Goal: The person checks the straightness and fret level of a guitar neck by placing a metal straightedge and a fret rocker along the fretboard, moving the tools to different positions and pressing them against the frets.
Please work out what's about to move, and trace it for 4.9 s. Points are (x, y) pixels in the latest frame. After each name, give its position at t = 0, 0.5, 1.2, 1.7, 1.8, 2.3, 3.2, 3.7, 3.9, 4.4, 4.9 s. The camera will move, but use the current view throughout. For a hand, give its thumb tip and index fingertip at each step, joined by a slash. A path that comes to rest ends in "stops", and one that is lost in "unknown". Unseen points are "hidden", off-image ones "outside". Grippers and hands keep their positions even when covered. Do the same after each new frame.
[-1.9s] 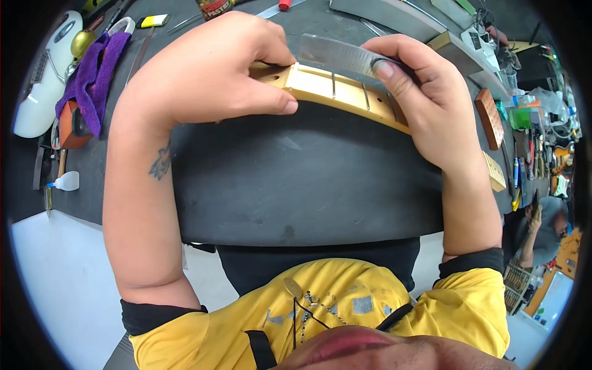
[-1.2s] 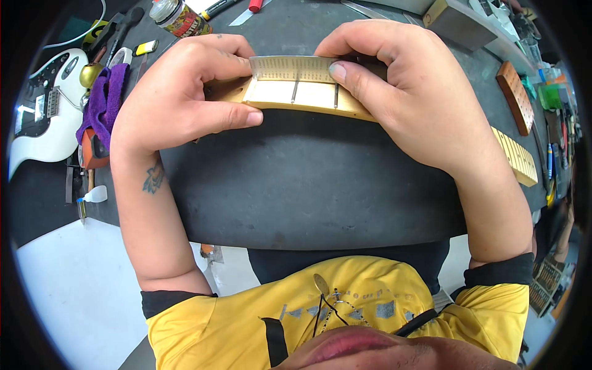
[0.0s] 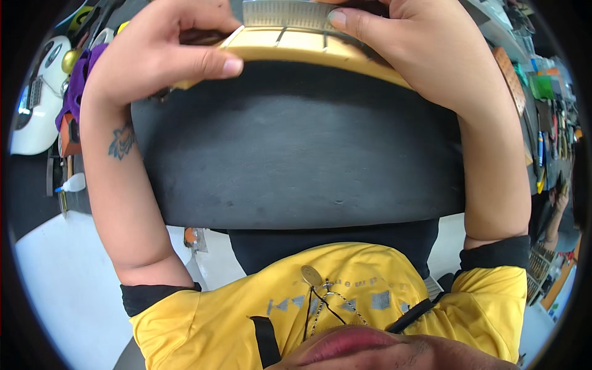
maple guitar neck: (361, 59) (359, 89) (364, 92) (363, 90) (363, 92) (363, 91) (332, 86) (336, 92) (339, 93) (341, 81) (357, 94)
short steel ruler: (301, 15) (346, 18) stops
red-handled nut file: hidden (374, 64) (374, 64) (374, 64) (374, 64) (387, 42) (268, 65) (276, 70) (282, 73) (306, 41) outside
left hand: (222, 83)/(219, 55) (209, 109)/(215, 66) (217, 113)/(220, 69) (219, 112)/(221, 67) (219, 110)/(224, 67) (218, 109)/(223, 67) (220, 112)/(239, 66) (225, 119)/(242, 68) (223, 118)/(241, 68) (224, 113)/(237, 72) (214, 124)/(231, 79)
right hand: (341, 10)/(323, 2) outside (480, 36)/(469, 30) (466, 55)/(463, 58) (449, 47)/(446, 43) (403, 54)/(402, 45) (346, 74)/(266, 54) (363, 85)/(274, 62) (370, 89)/(278, 61) (372, 64)/(295, 18) outside

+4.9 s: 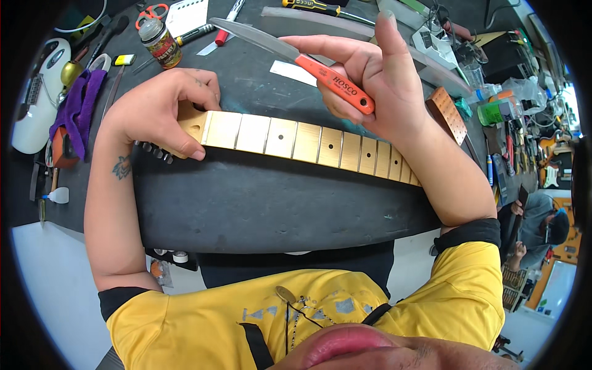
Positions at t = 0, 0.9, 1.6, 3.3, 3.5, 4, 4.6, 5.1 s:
maple guitar neck: (310, 143) (294, 142) (286, 143) (300, 145) (296, 142) (287, 138) (302, 137) (306, 135)
red-handled nut file: (298, 57) (261, 122) (253, 129) (269, 129) (256, 128) (244, 125) (291, 86) (283, 89)
left hand: (196, 161)/(211, 125) (203, 157)/(216, 125) (203, 157)/(213, 126) (204, 155)/(215, 127) (204, 155)/(216, 128) (201, 153)/(211, 122) (202, 153)/(209, 122) (200, 145)/(212, 116)
right hand: (361, 12)/(281, 49) (321, 134)/(257, 117) (318, 142)/(249, 123) (316, 145)/(255, 125) (319, 144)/(253, 126) (316, 140)/(249, 123) (311, 95)/(305, 87) (326, 76)/(323, 59)

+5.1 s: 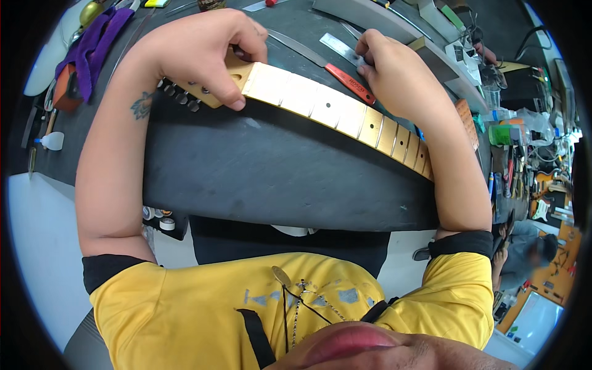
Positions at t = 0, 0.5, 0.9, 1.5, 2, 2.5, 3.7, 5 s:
maple guitar neck: (342, 114) (343, 101) (325, 98) (307, 92) (322, 92) (318, 93) (314, 92) (322, 97)
short steel ruler: (348, 52) (326, 40) (308, 64) (302, 64) (303, 62) (300, 63) (297, 64) (290, 58)
left hand: (231, 103)/(248, 77) (242, 91)/(261, 66) (231, 88)/(247, 61) (222, 80)/(242, 53) (239, 84)/(254, 64) (239, 87)/(257, 65) (241, 88)/(258, 65) (231, 91)/(249, 66)
right hand: (364, 64)/(364, 48) (349, 54)/(334, 34) (325, 67)/(302, 45) (320, 71)/(297, 42) (326, 77)/(299, 50) (323, 78)/(296, 52) (321, 82)/(294, 56) (316, 64)/(304, 54)

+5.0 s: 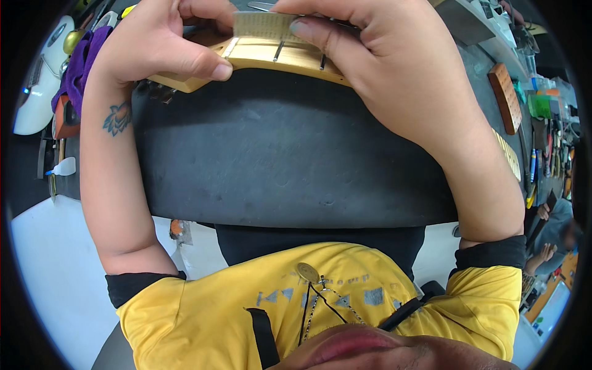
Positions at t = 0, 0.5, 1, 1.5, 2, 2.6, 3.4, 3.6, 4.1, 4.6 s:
maple guitar neck: (331, 68) (318, 71) (316, 71) (312, 66) (371, 92) (371, 93) (346, 81) (342, 86) (340, 91) (328, 87)
short steel ruler: (282, 28) (274, 33) (274, 33) (276, 32) (341, 6) stops
red-handled nut file: (261, 6) (261, 6) (261, 6) (261, 6) (261, 6) (261, 6) outside (270, 56) (268, 68) (249, 69)
left hand: (216, 81)/(236, 48) (215, 83)/(232, 50) (215, 78)/(238, 43) (215, 79)/(233, 45) (220, 99)/(238, 56) (220, 102)/(239, 57) (222, 93)/(258, 31) (217, 95)/(249, 39) (217, 101)/(246, 53) (216, 108)/(233, 69)
right hand: (310, 28)/(293, 18) (303, 34)/(280, 23) (302, 38)/(286, 29) (301, 38)/(281, 25) outside (382, 44)/(365, 37) (396, 32)/outside (394, 93)/(308, 41) (386, 100)/(302, 60) (383, 100)/(286, 64)

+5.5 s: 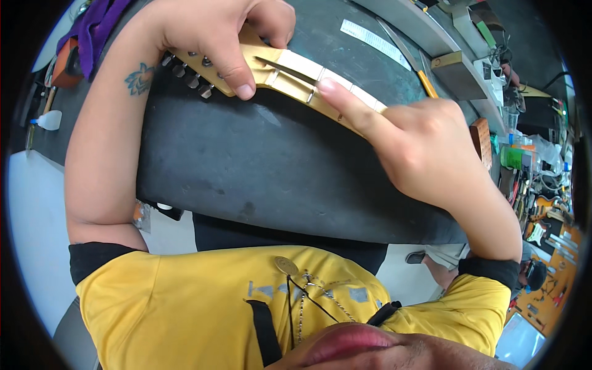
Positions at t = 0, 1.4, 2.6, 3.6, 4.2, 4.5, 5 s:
maple guitar neck: (350, 113) (339, 87) (340, 88) (368, 115) (377, 104) (378, 105) (383, 107)
red-handled nut file: (322, 87) (288, 69) (286, 70) (390, 95) hidden hidden hidden
left hand: (243, 98)/(268, 68) (237, 97)/(266, 66) (230, 97)/(266, 67) (230, 105)/(261, 61) (280, 69)/(283, 44) (281, 75)/(278, 50) (283, 79)/(279, 54)
right hand: (383, 133)/(322, 87) (360, 117)/(293, 69) (356, 116)/(291, 68) (401, 67)/(406, 68) (390, 61)/(387, 42) (385, 56)/(383, 38) (381, 47)/(375, 36)

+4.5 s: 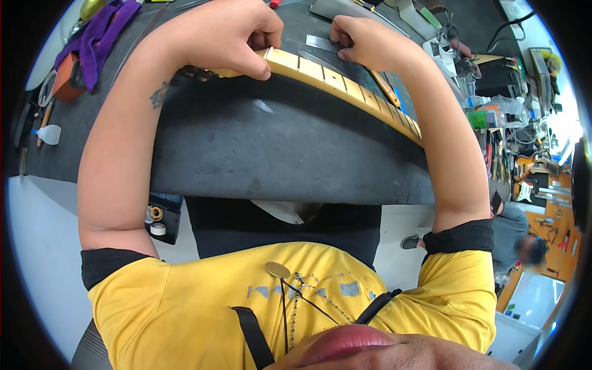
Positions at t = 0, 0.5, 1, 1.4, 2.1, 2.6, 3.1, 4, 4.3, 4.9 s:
maple guitar neck: (340, 86) (344, 87) (341, 84) (313, 77) (281, 71) (284, 71) (284, 72) (296, 75) (307, 74) (340, 102)
short steel ruler: (329, 45) (328, 47) (351, 12) (318, 46) (304, 47) (305, 47) (299, 48) (301, 47) (299, 48) (387, 53)
left hand: (264, 74)/(258, 57) (266, 77)/(260, 60) (258, 72)/(260, 55) (253, 72)/(246, 51) (250, 71)/(237, 45) (250, 71)/(241, 45) (251, 70)/(244, 46) (228, 72)/(245, 39) (258, 74)/(240, 59) (245, 92)/(259, 61)
right hand: (342, 52)/(338, 38) (337, 46)/(332, 38) (356, 17)/(349, 10) (319, 46)/(310, 32) (309, 60)/(304, 52) (312, 59)/(306, 48) (307, 60)/(300, 43) (309, 58)/(293, 37) (312, 54)/(293, 36) (385, 37)/(377, 15)

